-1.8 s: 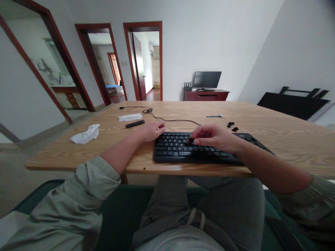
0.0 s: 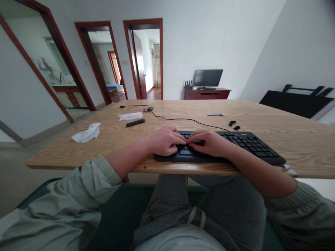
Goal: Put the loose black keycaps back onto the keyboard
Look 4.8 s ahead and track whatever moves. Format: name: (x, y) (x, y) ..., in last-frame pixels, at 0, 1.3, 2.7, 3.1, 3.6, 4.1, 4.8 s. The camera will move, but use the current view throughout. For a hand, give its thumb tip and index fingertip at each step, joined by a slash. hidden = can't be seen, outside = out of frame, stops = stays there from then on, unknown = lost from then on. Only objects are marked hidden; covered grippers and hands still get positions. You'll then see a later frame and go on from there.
left hand: (177, 146)/(189, 147) (168, 132)/(172, 134) (177, 145)/(189, 146) (177, 145)/(189, 147) (178, 146)/(191, 147) (179, 146)/(191, 148) (179, 147)/(188, 148)
right hand: (191, 145)/(186, 146) (192, 145)/(186, 144) (193, 145)/(188, 145) (192, 145)/(187, 146) (195, 148)/(187, 147) stops

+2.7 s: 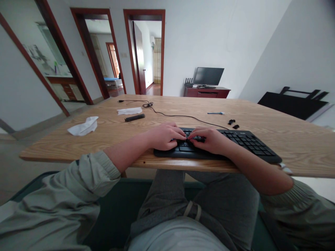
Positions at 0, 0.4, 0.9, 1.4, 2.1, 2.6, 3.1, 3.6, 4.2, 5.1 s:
black keycap: (237, 126) (237, 126) (237, 126) (237, 126) (237, 126) (237, 126) (237, 126) (239, 127) (211, 130) (194, 138)
left hand: (176, 141)/(188, 143) (176, 142)/(188, 143) (178, 142)/(190, 144) (178, 143)/(190, 145) (178, 144)/(187, 145) (167, 124)/(177, 118) (158, 117)/(165, 113) (158, 119)/(166, 116) (159, 120)/(164, 119) (185, 138)/(188, 139)
right hand: (192, 142)/(187, 142) (192, 142)/(187, 143) (195, 145)/(186, 144) (196, 146)/(186, 144) (195, 146)/(185, 143) (196, 147)/(186, 140) (240, 122)/(233, 119) (237, 129)/(239, 131) (211, 132)/(207, 130) (198, 142)/(191, 141)

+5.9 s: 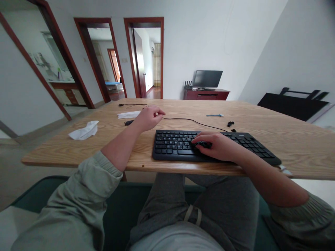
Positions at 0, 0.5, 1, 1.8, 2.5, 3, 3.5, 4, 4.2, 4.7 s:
left hand: (161, 116)/(164, 116) (162, 117)/(166, 117) (161, 117)/(165, 117) (161, 117)/(166, 114) (162, 117)/(167, 115) (161, 118)/(166, 116) (172, 129)/(176, 129) (170, 127)/(174, 128) (171, 127)/(174, 128) (180, 144)/(191, 142)
right hand: (199, 147)/(190, 145) (198, 144)/(191, 144) (203, 148)/(196, 145) (192, 143)/(193, 145) (192, 142)/(191, 142) (191, 142)/(194, 143) (197, 143)/(191, 145) stops

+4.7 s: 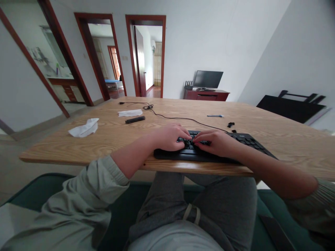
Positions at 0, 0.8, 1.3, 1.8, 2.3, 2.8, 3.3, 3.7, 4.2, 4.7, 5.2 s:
left hand: (182, 143)/(193, 142) (186, 149)/(192, 151) (185, 150)/(194, 149) (184, 149)/(193, 148) (185, 149)/(192, 149) (185, 149)/(194, 147) (186, 149)/(194, 148) (186, 150)/(189, 151) (185, 149)/(192, 151) (180, 136)/(189, 135) (179, 134)/(185, 135)

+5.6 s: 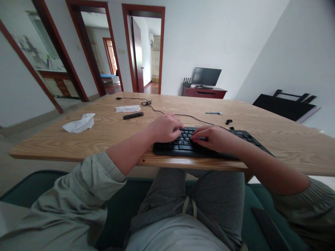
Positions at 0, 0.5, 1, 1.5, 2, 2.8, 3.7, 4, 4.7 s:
black keycap: (227, 123) (227, 123) (227, 123) (227, 123) (206, 133) (201, 139) (198, 139) stops
left hand: (178, 131)/(184, 131) (179, 135)/(185, 137) (186, 145)/(194, 144) (178, 126)/(188, 122) (178, 130)/(184, 130) (175, 127)/(181, 128) (172, 124)/(178, 121) stops
right hand: (196, 141)/(191, 143) (199, 148)/(190, 142) (247, 120)/(243, 115) (226, 123)/(225, 124) (208, 138)/(206, 134) (203, 142)/(200, 140) (198, 140)/(198, 142) stops

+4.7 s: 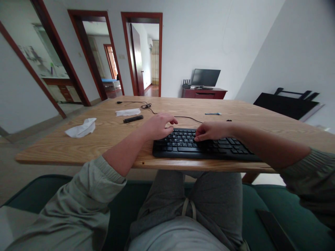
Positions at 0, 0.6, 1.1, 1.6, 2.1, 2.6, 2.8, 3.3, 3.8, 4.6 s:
left hand: (171, 128)/(176, 125) (172, 129)/(176, 127) (172, 128)/(175, 128) (172, 128)/(175, 129) (172, 128)/(175, 129) (172, 129)/(175, 129) (172, 128)/(175, 129) (172, 129)/(175, 129) (176, 134)/(180, 134) (188, 147)/(196, 148)
right hand: (195, 140)/(198, 141) (195, 140)/(197, 142) (197, 142)/(195, 142) (199, 143)/(195, 142) stops

